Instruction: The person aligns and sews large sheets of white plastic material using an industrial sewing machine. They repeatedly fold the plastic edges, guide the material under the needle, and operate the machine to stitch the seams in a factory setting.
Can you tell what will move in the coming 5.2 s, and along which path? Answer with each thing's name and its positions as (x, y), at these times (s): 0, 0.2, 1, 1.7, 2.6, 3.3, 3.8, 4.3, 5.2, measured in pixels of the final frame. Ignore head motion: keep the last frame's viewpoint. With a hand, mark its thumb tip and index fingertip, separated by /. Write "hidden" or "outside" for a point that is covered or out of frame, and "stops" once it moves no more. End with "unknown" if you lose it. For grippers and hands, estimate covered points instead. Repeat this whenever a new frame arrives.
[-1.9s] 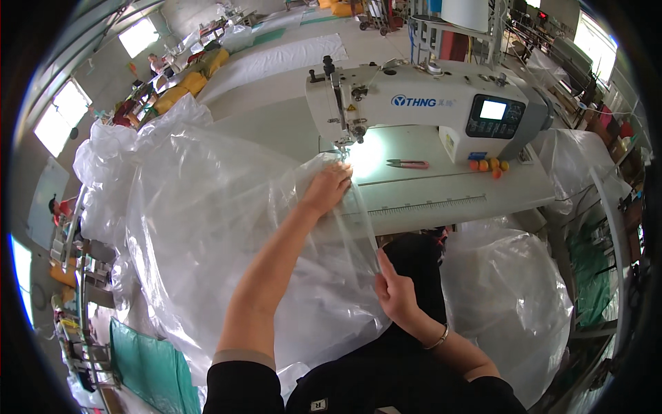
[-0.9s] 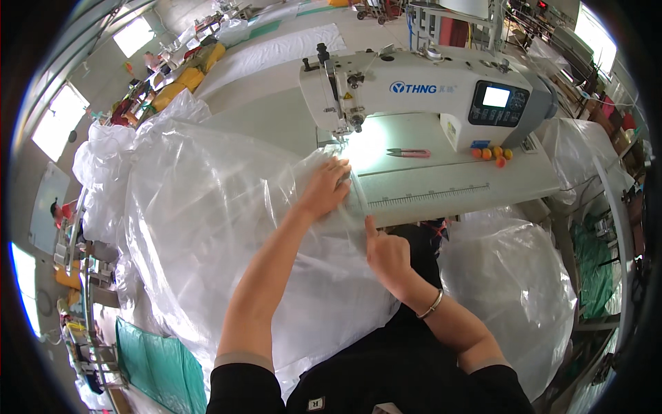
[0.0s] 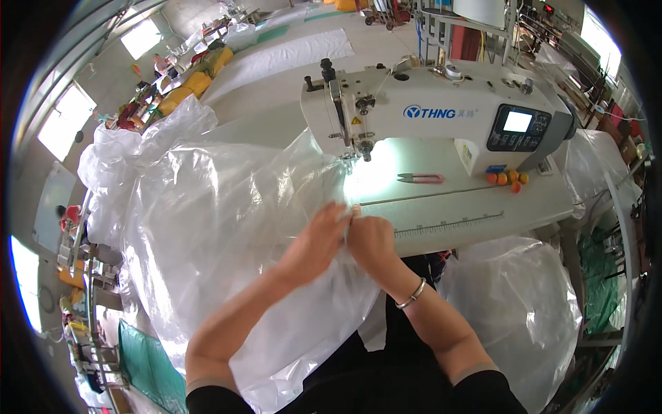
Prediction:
large translucent white plastic sheet: (243, 248) (242, 255) (234, 277) (229, 299) (231, 302) (227, 277) (227, 272) (233, 295) (233, 297)
left hand: (337, 243)/(346, 218) (318, 325)/(325, 298) (284, 297)/(271, 276) (264, 334)/(259, 334) (332, 345)/(326, 337) (278, 369)/(279, 366) (300, 373)/(299, 372) (281, 390)/(275, 384) (303, 312)/(291, 292)
right hand: (356, 227)/(358, 205) (358, 207)/(358, 195) (338, 289)/(343, 272) (334, 296)/(329, 286) (329, 402)/(326, 398) (297, 409)/(296, 397) outside (329, 391)/(326, 382) (330, 372)/(331, 373)

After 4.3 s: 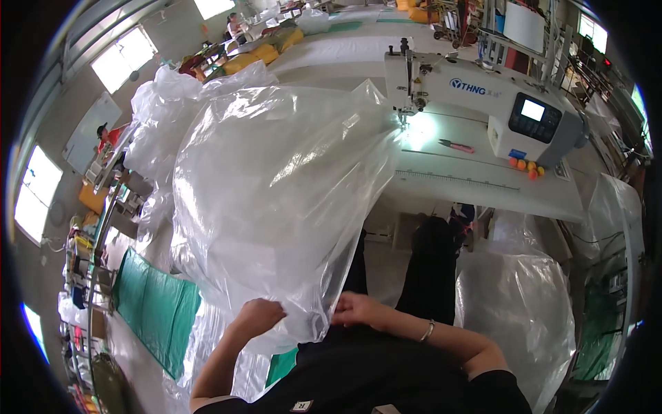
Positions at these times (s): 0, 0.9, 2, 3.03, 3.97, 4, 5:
large translucent white plastic sheet: (277, 202) (283, 192) (287, 180) (298, 164) (298, 168) (297, 170) (297, 179)
left hand: (282, 315)/(278, 310) (336, 228)/(332, 208) (360, 257)/(357, 257) (380, 256)/(380, 250) (360, 234)/(359, 230) (359, 232)/(358, 229) (371, 239)/(371, 242)
right hand: (334, 317)/(332, 312) (346, 288)/(345, 292) (366, 206)/(359, 202) (400, 187)/(406, 174) (401, 194)/(411, 183) (398, 197)/(408, 187) (368, 278)/(377, 283)

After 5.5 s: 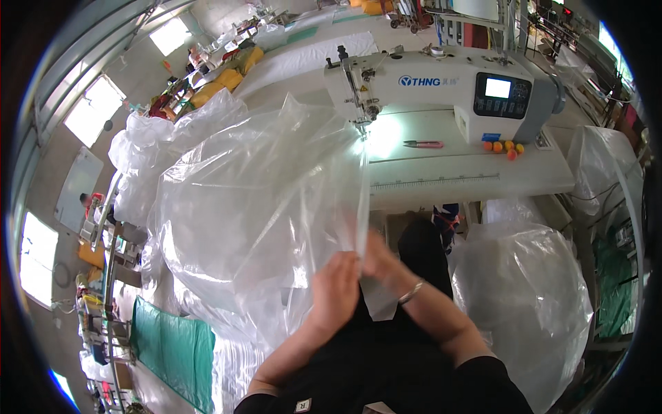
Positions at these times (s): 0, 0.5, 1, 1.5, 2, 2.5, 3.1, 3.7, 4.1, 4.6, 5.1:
large translucent white plastic sheet: (264, 217) (268, 205) (264, 196) (264, 198) (264, 195) (260, 194) (262, 196) (261, 198) (262, 195) (260, 195) (262, 200)
left hand: (356, 265)/(356, 261) (374, 278)/(378, 271) (364, 243)/(365, 239) (378, 208)/(378, 205) (373, 202)/(377, 190) (361, 178)/(366, 168) (372, 224)/(377, 199) (374, 202)/(377, 190) (363, 187)/(370, 175) (354, 153)/(358, 147) (369, 162)/(369, 155)
right hand: (354, 235)/(346, 237) (376, 196)/(380, 184) (373, 185)/(376, 172) (375, 164)/(378, 163) (383, 220)/(380, 203) (364, 199)/(366, 186) (383, 236)/(392, 239) (385, 197)/(386, 190) (375, 203)/(376, 190) (369, 176)/(371, 162) (378, 158)/(378, 158)

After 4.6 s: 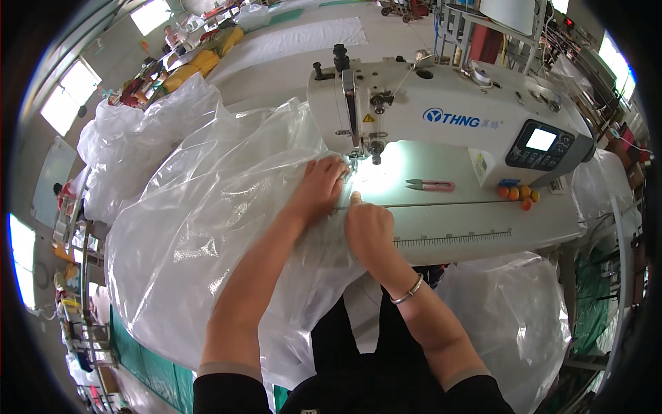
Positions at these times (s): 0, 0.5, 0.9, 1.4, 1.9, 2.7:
large translucent white plastic sheet: (222, 236) (226, 245) (225, 241) (227, 241) (224, 243) (218, 250)
pink-handled thread snips: (430, 185) (430, 185) (430, 185) (430, 185) (430, 183) (379, 201)
left hand: (338, 182)/(344, 173) (358, 196)/(357, 186) (363, 207)/(359, 188) (359, 219)/(357, 201) (346, 198)/(348, 185) (316, 181)/(315, 179)
right hand: (355, 213)/(359, 194) (370, 195)/(369, 192) (382, 141)/(379, 151) (380, 140)/(379, 153) (425, 182)/(430, 177) (382, 204)/(382, 193)

